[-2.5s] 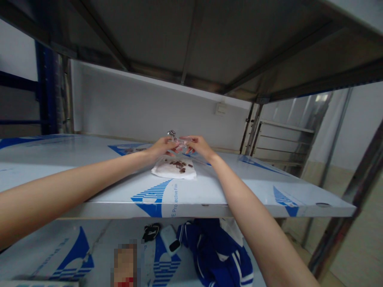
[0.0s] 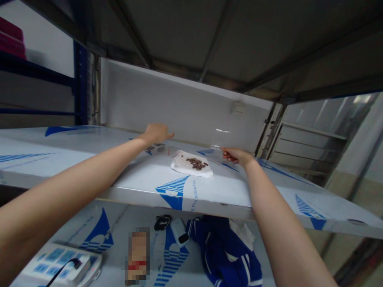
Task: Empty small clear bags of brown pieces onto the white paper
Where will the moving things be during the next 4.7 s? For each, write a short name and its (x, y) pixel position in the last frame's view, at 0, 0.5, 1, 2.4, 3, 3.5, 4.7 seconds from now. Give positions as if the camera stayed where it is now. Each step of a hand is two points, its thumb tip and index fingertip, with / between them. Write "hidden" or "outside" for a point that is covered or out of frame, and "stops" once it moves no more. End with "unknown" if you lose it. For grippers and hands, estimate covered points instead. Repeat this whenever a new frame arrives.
small clear zip bag: (221, 140) (216, 156) hidden hidden hidden hidden hidden
small clear zip bag: hidden (159, 151) (165, 146) (198, 151) (198, 148) (199, 149) (195, 148)
left hand: (176, 136)/(164, 141) (167, 153)/(162, 153) (173, 145)/(168, 146) (199, 152)/(192, 159) (201, 154)/(192, 157) (204, 149)/(195, 156) (194, 146)/(190, 149)
right hand: (220, 148)/(221, 157) (214, 147)/(218, 161) (211, 148)/(212, 158) (197, 146)/(197, 153) (198, 150)/(198, 153) (199, 149)/(198, 150) (199, 149)/(194, 150)

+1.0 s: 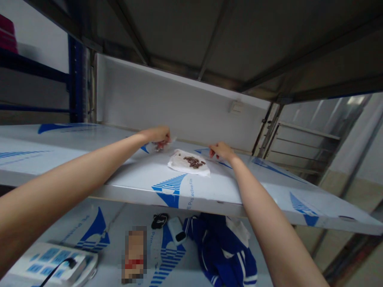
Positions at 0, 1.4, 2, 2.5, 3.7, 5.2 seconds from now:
small clear zip bag: (163, 144) (195, 149) (195, 146) (196, 148) (193, 146) (193, 137)
left hand: (171, 143)/(165, 145) (196, 151)/(189, 157) (198, 153)/(189, 156) (202, 147)/(192, 155) (192, 144)/(188, 148) (191, 142)/(190, 133)
right hand: (208, 146)/(210, 157) (194, 145)/(195, 151) (195, 149)/(196, 151) (196, 148)/(195, 149) stops

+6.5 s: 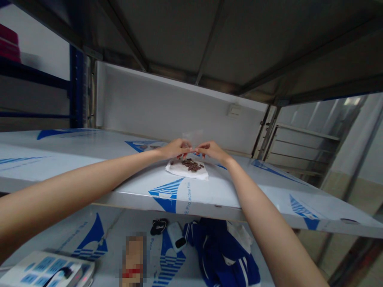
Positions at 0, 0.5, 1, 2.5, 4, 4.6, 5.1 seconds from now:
small clear zip bag: (192, 143) (195, 146) (198, 150) (214, 159) hidden hidden hidden
small clear zip bag: hidden hidden hidden (162, 155) (171, 143) (194, 147) (195, 145)
left hand: (194, 151)/(190, 155) (195, 150)/(199, 150) (191, 150)/(186, 154) (169, 157)/(166, 155) (172, 140)/(175, 133) (193, 141)/(191, 145) (189, 141)/(190, 148)
right hand: (194, 151)/(194, 154) (194, 149)/(194, 151) (195, 146)/(196, 153) (214, 154)/(216, 164) (213, 155)/(212, 161) (196, 148)/(196, 136) (197, 145)/(197, 145)

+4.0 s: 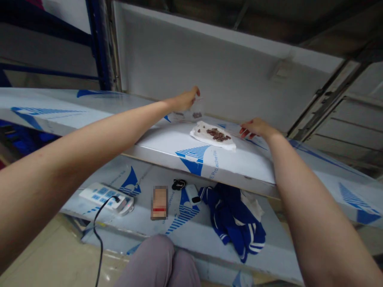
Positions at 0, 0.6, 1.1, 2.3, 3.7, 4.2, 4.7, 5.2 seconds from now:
small clear zip bag: (195, 108) (222, 114) (223, 112) (220, 117) (220, 118) (221, 116) (224, 117) (230, 112)
left hand: (198, 105)/(200, 98) (223, 106)/(220, 111) (218, 105)/(218, 114) (225, 118)/(220, 122) (223, 114)/(215, 119) (218, 108)/(212, 112) (227, 114)/(218, 120) (225, 104)/(212, 123)
right hand: (241, 127)/(239, 134) (225, 115)/(225, 101) (226, 112)/(226, 112) (223, 109)/(221, 117) (224, 113)/(224, 120) (224, 116)/(225, 124) (223, 113)/(220, 115) (233, 101)/(224, 102)

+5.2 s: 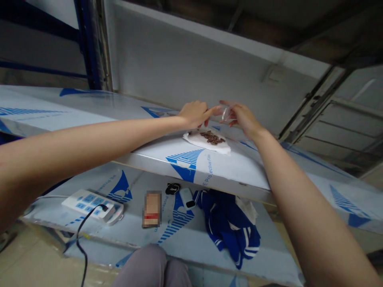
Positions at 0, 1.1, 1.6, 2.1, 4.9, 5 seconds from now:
small clear zip bag: (224, 114) (210, 109) (212, 106) (212, 105) (234, 132) hidden
left hand: (219, 107)/(206, 125) (205, 107)/(203, 103) (209, 107)/(207, 110) (211, 121)/(208, 122) unknown
right hand: (227, 104)/(218, 104) (216, 120)/(212, 123) (218, 118)/(214, 124) (219, 119)/(216, 121) (237, 126)/(235, 135) (236, 124)/(233, 133)

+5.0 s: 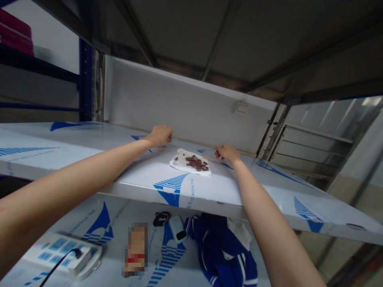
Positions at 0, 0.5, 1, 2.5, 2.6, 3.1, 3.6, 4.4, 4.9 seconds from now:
small clear zip bag: (166, 143) (198, 149) (196, 149) (194, 139) (193, 137) (194, 139) (194, 139) (198, 139) (198, 138)
left hand: (171, 141)/(170, 140) (198, 148)/(198, 151) (195, 144)/(190, 149) (193, 140)/(192, 133) (193, 141)/(191, 132) (191, 144)/(191, 133) (191, 146)/(192, 131) (190, 148)/(191, 128) (192, 147)/(193, 143)
right hand: (216, 149)/(214, 157) (196, 143)/(195, 149) (199, 146)/(198, 151) (200, 141)/(196, 143) (199, 142)/(196, 144) (199, 146)/(198, 150) (199, 149)/(198, 153) (200, 147)/(199, 139) (199, 148)/(199, 152)

